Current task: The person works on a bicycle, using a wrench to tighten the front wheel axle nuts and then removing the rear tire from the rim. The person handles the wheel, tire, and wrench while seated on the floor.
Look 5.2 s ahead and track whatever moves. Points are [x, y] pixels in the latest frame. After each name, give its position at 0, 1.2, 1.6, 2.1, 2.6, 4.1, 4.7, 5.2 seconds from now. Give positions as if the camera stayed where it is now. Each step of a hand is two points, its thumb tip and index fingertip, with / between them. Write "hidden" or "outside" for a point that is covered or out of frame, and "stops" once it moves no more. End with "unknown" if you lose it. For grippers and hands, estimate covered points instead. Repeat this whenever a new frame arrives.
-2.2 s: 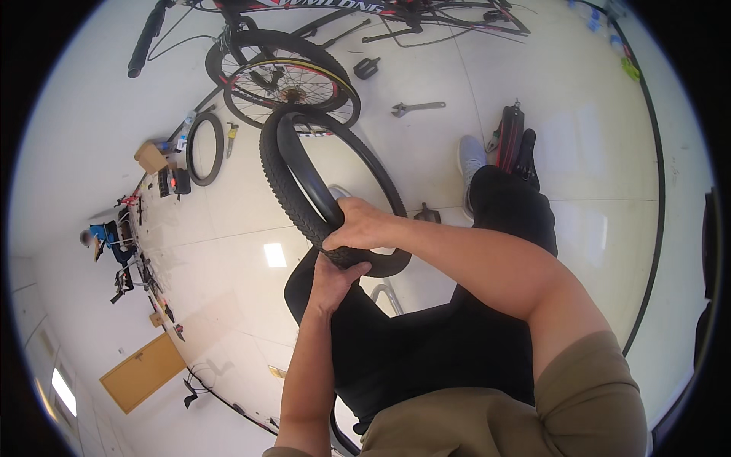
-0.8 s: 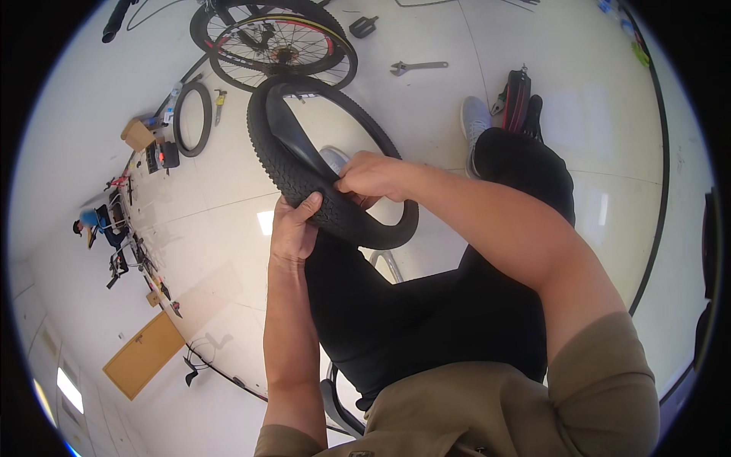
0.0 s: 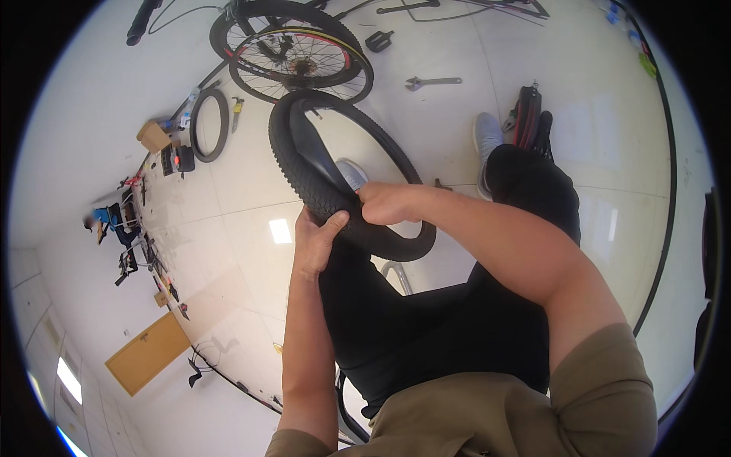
black knobby bicycle tire: [320, 194] [322, 209] [331, 211] [336, 206] [338, 213] [320, 206] [315, 198] [316, 212]
black rubber inner tube: [316, 154] [327, 163] [328, 163] [333, 155] [330, 162] [321, 168] [321, 160] [326, 177]
left hand: [346, 211]/[335, 196] [310, 194]/[316, 184] [320, 193]/[326, 185] [327, 185]/[330, 176] [325, 183]/[323, 183] [355, 228]/[361, 216] [342, 223]/[352, 204] [353, 230]/[349, 215]
right hand: [373, 211]/[369, 210] [351, 187]/[352, 189] [358, 192]/[357, 195] [354, 187]/[354, 192] [353, 199]/[355, 206] [336, 207]/[338, 201] [335, 207]/[340, 197] [344, 218]/[355, 216]

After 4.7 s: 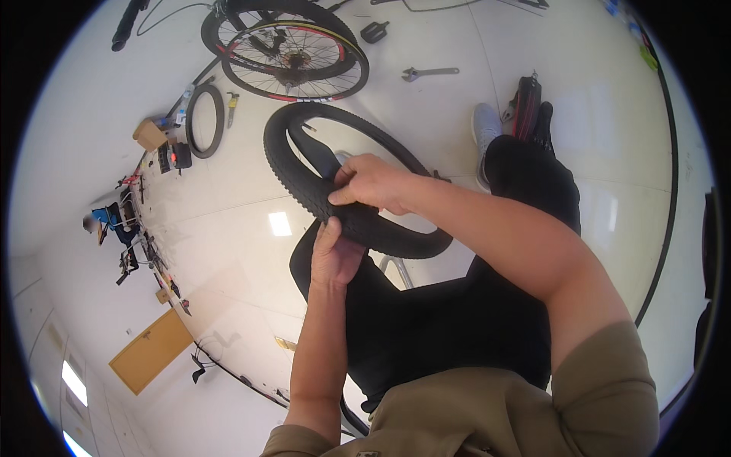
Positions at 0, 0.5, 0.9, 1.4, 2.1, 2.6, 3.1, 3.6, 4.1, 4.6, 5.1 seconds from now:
black knobby bicycle tire: [311, 192] [313, 205] [319, 197] [307, 188] [309, 187] [320, 177] [317, 177] stops
black rubber inner tube: [316, 153] [322, 170] [326, 157] [325, 164] [325, 164] hidden hidden hidden hidden hidden hidden
left hand: [338, 217]/[349, 196] [350, 223]/[346, 208] [362, 226]/[351, 201] [326, 204]/[320, 192] [324, 196]/[316, 179] [336, 188]/[336, 174] [340, 190]/[326, 172] [345, 186]/[323, 172] [347, 186]/[339, 172] [388, 223]/[378, 202] [394, 243]/[381, 212]
right hand: [331, 201]/[336, 190] [340, 212]/[352, 209] [337, 188]/[342, 192] [352, 206]/[355, 203] [355, 188]/[361, 189] [362, 179]/[361, 176] [364, 190]/[355, 192] [359, 189]/[349, 186] [351, 189]/[359, 181] [323, 173]/[334, 177] [324, 201]/[337, 187]

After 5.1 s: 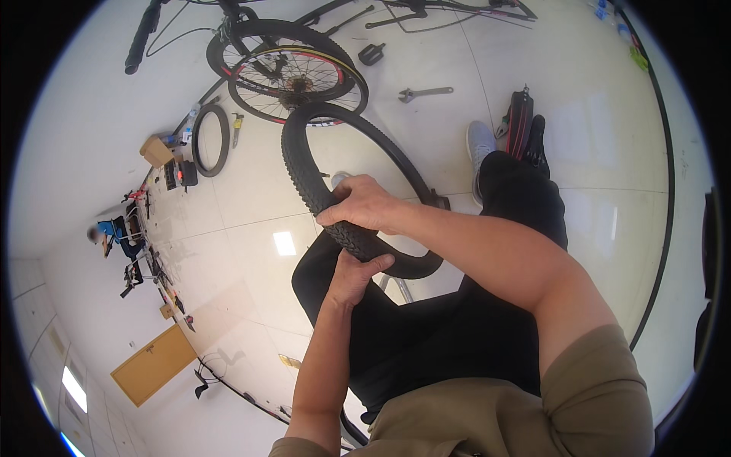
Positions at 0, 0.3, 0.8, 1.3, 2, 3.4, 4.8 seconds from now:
black knobby bicycle tire: [315, 194] [316, 195] [318, 212] [314, 215] [316, 209] [373, 170] [384, 168]
left hand: [392, 260]/[380, 231] [331, 244]/[351, 216] [295, 191]/[315, 192] [286, 190]/[312, 185] [281, 182]/[307, 180] [397, 200]/[383, 189] [410, 204]/[380, 175]
right hand: [325, 221]/[337, 208] [324, 223]/[330, 215] [337, 251]/[341, 233] [341, 261]/[344, 241] [334, 250]/[341, 234] [412, 231]/[417, 214] [429, 232]/[425, 216]

